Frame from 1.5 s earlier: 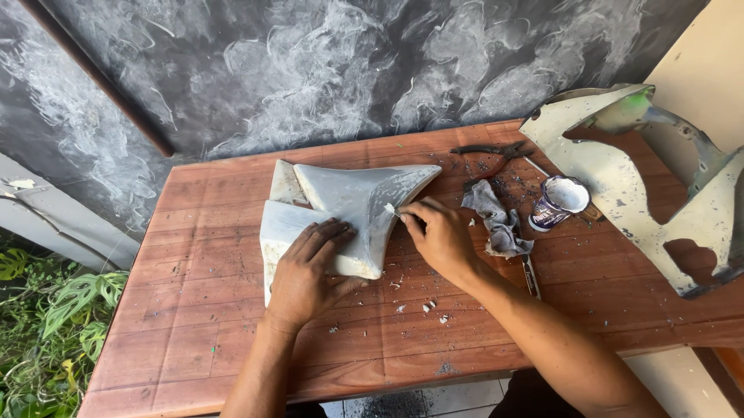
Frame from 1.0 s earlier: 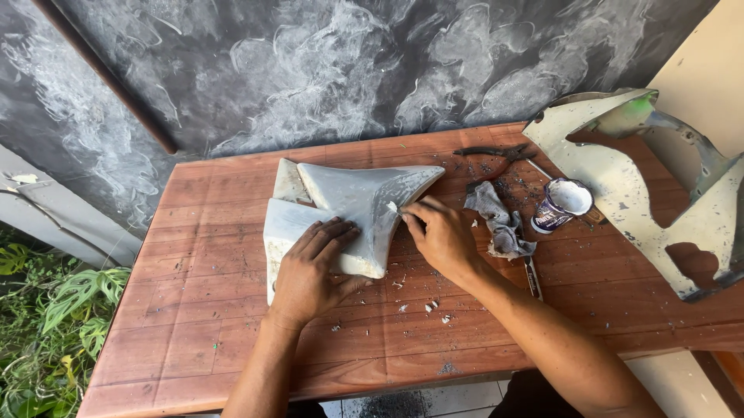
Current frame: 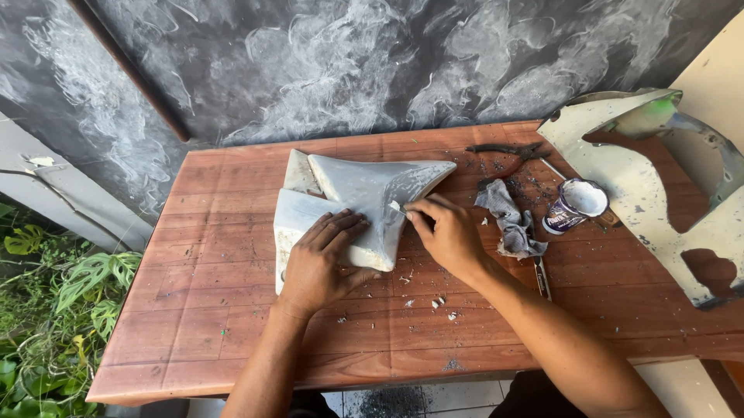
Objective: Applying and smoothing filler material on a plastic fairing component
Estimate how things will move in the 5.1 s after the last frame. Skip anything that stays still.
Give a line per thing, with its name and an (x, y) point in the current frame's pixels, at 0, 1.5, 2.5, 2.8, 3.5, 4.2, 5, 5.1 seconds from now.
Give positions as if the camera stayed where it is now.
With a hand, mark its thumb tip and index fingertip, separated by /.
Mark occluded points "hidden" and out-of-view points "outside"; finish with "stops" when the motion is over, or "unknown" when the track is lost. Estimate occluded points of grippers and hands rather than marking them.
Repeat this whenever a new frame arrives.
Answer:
small filler scraper blade: (398, 207) (392, 241) (398, 213) (397, 221) (407, 208) (398, 244) (395, 255) (401, 236)
right hand: (412, 216)/(405, 210) (409, 246)/(402, 242) (416, 223)/(407, 215) (413, 227)/(404, 220) (419, 215)/(412, 209) (412, 247)/(402, 243) (413, 254)/(402, 252) (418, 238)/(410, 234)

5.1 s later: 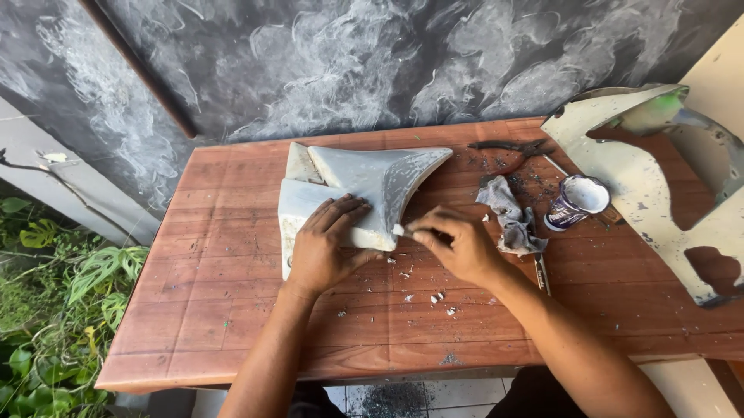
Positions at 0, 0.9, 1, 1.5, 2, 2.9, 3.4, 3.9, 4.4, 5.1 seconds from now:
small filler scraper blade: (401, 231) (454, 188) (456, 189) (456, 193) (470, 193) (489, 192) (497, 196) (501, 193) (490, 190) (474, 186)
crumpled grey rag: (510, 217) (510, 217) (510, 217) (510, 217) (510, 217) (490, 189) (483, 196) (470, 195) (493, 189) (475, 206)
left hand: (384, 253)/(370, 207) (403, 246)/(389, 210) (410, 242)/(397, 210) (421, 234)/(412, 210) (471, 276)/(463, 265) (480, 194)/(470, 189) (466, 192)/(464, 190) (454, 192)/(448, 187) (499, 210)/(465, 191) (398, 263)/(385, 207)
right hand: (417, 234)/(410, 229) (460, 196)/(457, 197) (463, 195)/(459, 198) (460, 191)/(464, 202) (479, 192)/(488, 198) (486, 187)/(493, 188) (496, 205)/(493, 200) (488, 208)/(485, 201) (503, 195)/(505, 182) (479, 214)/(472, 193)

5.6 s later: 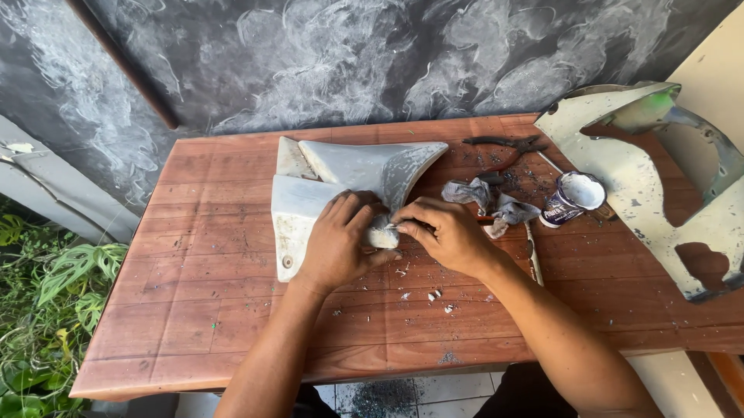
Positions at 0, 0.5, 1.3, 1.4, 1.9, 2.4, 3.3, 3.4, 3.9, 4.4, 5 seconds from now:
left hand: (393, 254)/(383, 213) (400, 250)/(385, 218) (402, 249)/(386, 217) (401, 249)/(384, 218) (403, 248)/(386, 227) (402, 247)/(386, 229) (399, 248)/(384, 231) (399, 248)/(384, 234) (402, 246)/(387, 237) (402, 243)/(387, 226) (401, 243)/(391, 232)
right hand: (399, 222)/(393, 216) (399, 229)/(391, 225) (400, 234)/(392, 231) (402, 227)/(393, 225) (403, 229)/(395, 224) (403, 230)/(394, 224) (401, 234)/(395, 229) (403, 235)/(397, 229) (406, 237)/(400, 233) (403, 229)/(398, 225) (410, 233)/(403, 229)

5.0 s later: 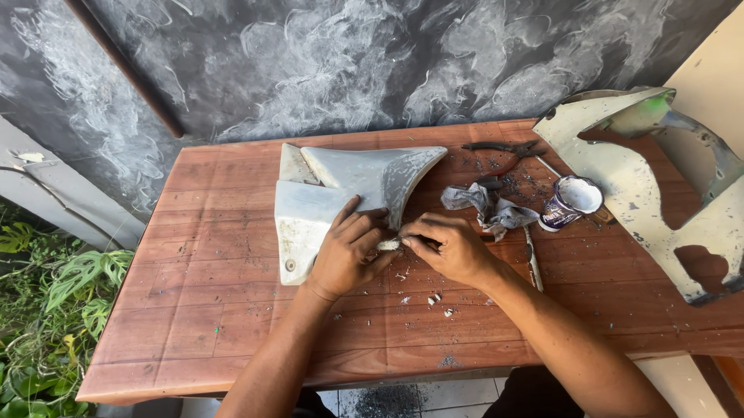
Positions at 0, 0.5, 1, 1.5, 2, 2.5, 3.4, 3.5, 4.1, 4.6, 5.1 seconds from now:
small filler scraper blade: (398, 238) (399, 243) (393, 235) (396, 237) (394, 229) (396, 234) (397, 233) (397, 229) (397, 238) (397, 231) (401, 217)
left hand: (400, 248)/(390, 237) (402, 247)/(390, 240) (399, 247)/(386, 231) (399, 248)/(388, 236) (402, 249)/(388, 225) (403, 250)/(391, 232) (403, 249)/(393, 228) (403, 249)/(391, 224) (404, 249)/(394, 232) (405, 248)/(394, 225) (404, 249)/(394, 221)
right hand: (408, 237)/(401, 234) (409, 242)/(403, 240) (401, 234)/(394, 231) (407, 237)/(400, 233) (403, 232)/(395, 226) (404, 232)/(397, 230) (406, 235)/(400, 231) (406, 228)/(397, 224) (408, 239)/(401, 236) (407, 234)/(399, 229) (409, 224)/(405, 218)

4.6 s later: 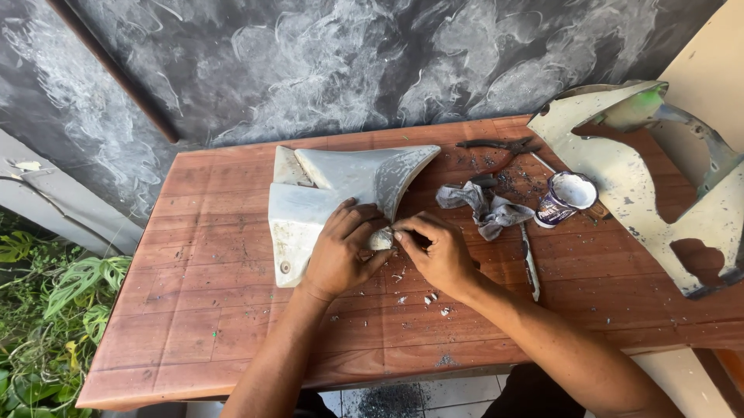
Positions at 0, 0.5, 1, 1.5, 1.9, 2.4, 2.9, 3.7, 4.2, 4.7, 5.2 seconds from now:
grey-white plastic fairing panel: (341, 197) (342, 197) (346, 192) (350, 192) (353, 185) (369, 161) (362, 159) stops
small filler scraper blade: (391, 231) (395, 217) (393, 228) (394, 221) (396, 207) (395, 171) (392, 146) (394, 146) (399, 136) (405, 120) (400, 131)
left hand: (398, 248)/(387, 225) (397, 249)/(387, 221) (396, 242)/(383, 217) (400, 243)/(382, 223) (396, 237)/(375, 217) (396, 224)/(371, 207) (390, 223)/(366, 198) (392, 224)/(367, 197) stops
right hand: (401, 234)/(392, 229) (403, 223)/(398, 218) (401, 236)/(396, 234) (401, 226)/(397, 223) (407, 214)/(401, 210) (402, 173)/(399, 165) (404, 150)/(395, 141) (400, 153)/(394, 144) (408, 137)/(400, 133) (415, 123)/(407, 119) (408, 134)/(402, 127)

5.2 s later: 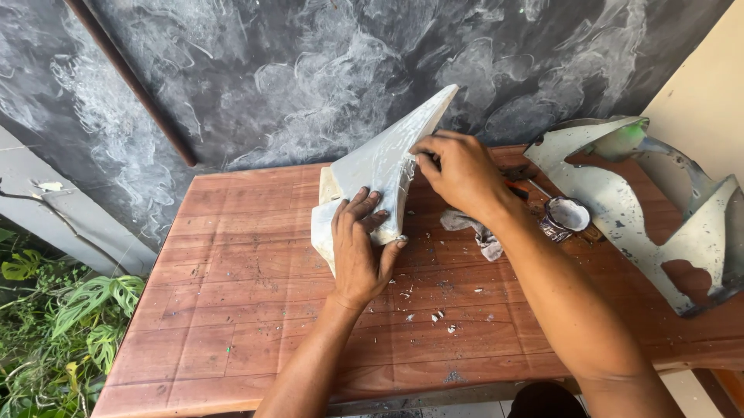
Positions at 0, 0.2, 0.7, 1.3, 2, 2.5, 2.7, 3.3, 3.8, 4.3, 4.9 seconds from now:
small filler scraper blade: (412, 157) (402, 187) (400, 190) (407, 169) (409, 159) (402, 181) (415, 159) (402, 170) (391, 208) (404, 166) (396, 188)
right hand: (419, 159)/(413, 153) (409, 182)/(399, 175) (409, 189)/(400, 186) (413, 174)/(406, 168) (412, 162)/(404, 155) (408, 185)/(401, 178) (422, 163)/(416, 155) (409, 175)/(402, 170) (400, 212)/(390, 209) (413, 171)/(408, 166) (405, 190)/(397, 186)

